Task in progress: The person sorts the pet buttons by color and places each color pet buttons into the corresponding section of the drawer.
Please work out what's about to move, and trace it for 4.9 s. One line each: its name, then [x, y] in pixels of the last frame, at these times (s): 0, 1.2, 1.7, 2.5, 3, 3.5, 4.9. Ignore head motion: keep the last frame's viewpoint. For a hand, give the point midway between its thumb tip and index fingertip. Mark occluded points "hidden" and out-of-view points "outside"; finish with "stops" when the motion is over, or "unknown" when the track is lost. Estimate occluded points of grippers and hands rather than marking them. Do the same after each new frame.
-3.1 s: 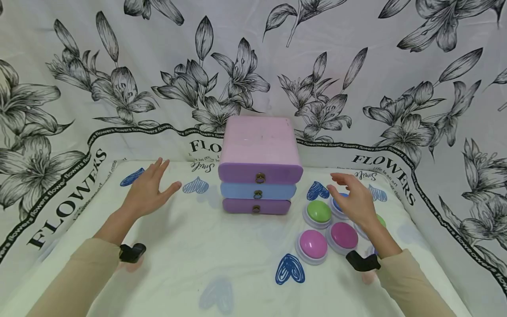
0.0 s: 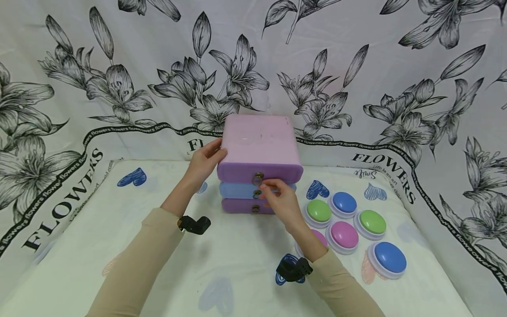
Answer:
purple plastic drawer: [260, 173] [260, 175] [260, 180] [260, 188] [259, 192] [259, 196] [259, 205]
right hand: [255, 185] [249, 186] [249, 194] [248, 211] [248, 220] [250, 229] [249, 254]

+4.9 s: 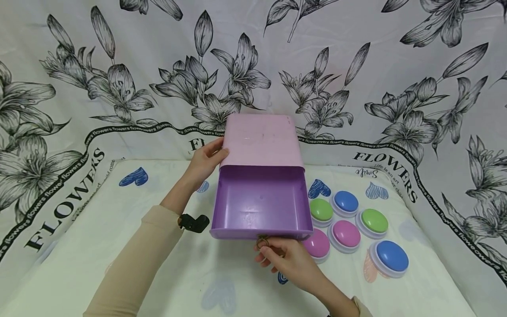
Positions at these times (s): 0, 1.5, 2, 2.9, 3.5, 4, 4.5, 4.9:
pink pet button: [316, 244] [316, 244] [316, 244] [316, 244] [318, 245] [319, 243] [325, 226] [331, 211]
right hand: [252, 252] [263, 262] [290, 258] [311, 241] [310, 243] [311, 240] [320, 225] [328, 211]

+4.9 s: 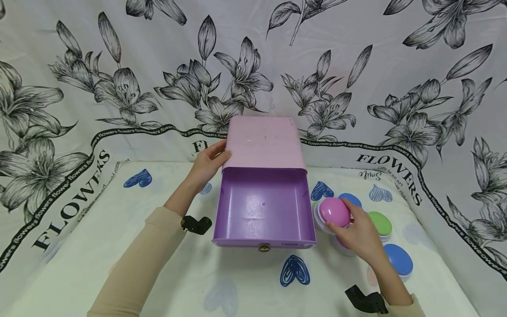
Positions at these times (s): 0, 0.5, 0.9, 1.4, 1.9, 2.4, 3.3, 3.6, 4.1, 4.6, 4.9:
pink pet button: [333, 213] [336, 200] [337, 188] [315, 185] [281, 186] [263, 190] [243, 195] stops
right hand: [330, 213] [334, 198] [334, 187] [310, 184] [277, 186] [257, 190] [237, 194] [237, 194] [239, 196] [237, 190] [244, 189]

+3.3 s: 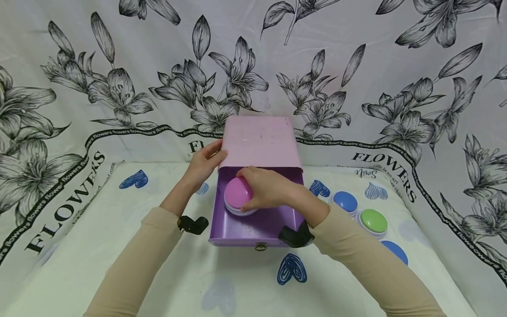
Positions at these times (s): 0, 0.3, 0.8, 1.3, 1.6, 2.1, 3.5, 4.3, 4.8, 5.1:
right hand: [233, 194] [233, 194] [234, 195] [233, 190] [240, 188] [266, 181] [339, 212] [338, 230] [338, 231] [342, 225]

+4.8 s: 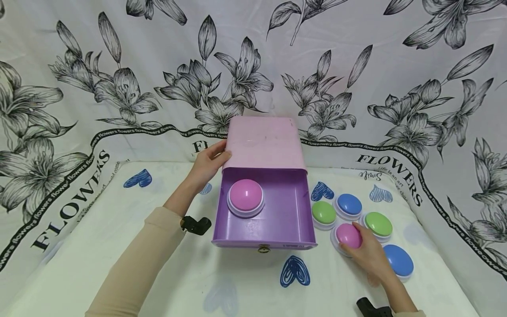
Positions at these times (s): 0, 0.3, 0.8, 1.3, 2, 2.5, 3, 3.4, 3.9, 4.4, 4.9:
pink pet button: [348, 237] [351, 231] [358, 218] [357, 204] [339, 188] [323, 182] [299, 194] [288, 203] [283, 209] stops
right hand: [342, 233] [346, 227] [353, 214] [352, 200] [333, 185] [316, 182] [290, 195] [280, 204] [274, 211] stops

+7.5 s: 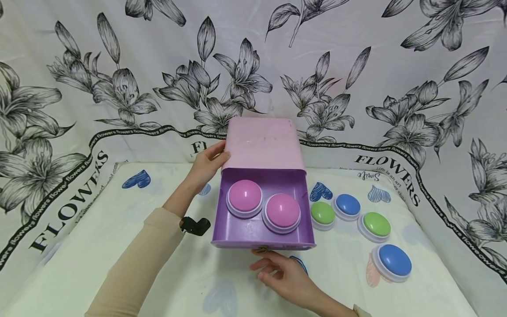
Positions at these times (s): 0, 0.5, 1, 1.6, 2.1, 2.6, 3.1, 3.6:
purple plastic drawer: [263, 211] [263, 211] [263, 211] [264, 209] [264, 204] [264, 195] [264, 188] [263, 182]
pink pet button: [245, 197] [245, 197] [245, 197] [246, 195] [246, 185] [246, 177] [246, 173] hidden
pink pet button: [282, 212] [282, 212] [282, 212] [283, 208] [282, 195] [280, 181] [279, 175] [278, 171]
right hand: [249, 267] [252, 265] [254, 260] [256, 254] [256, 237] [255, 217] [253, 203] [253, 194]

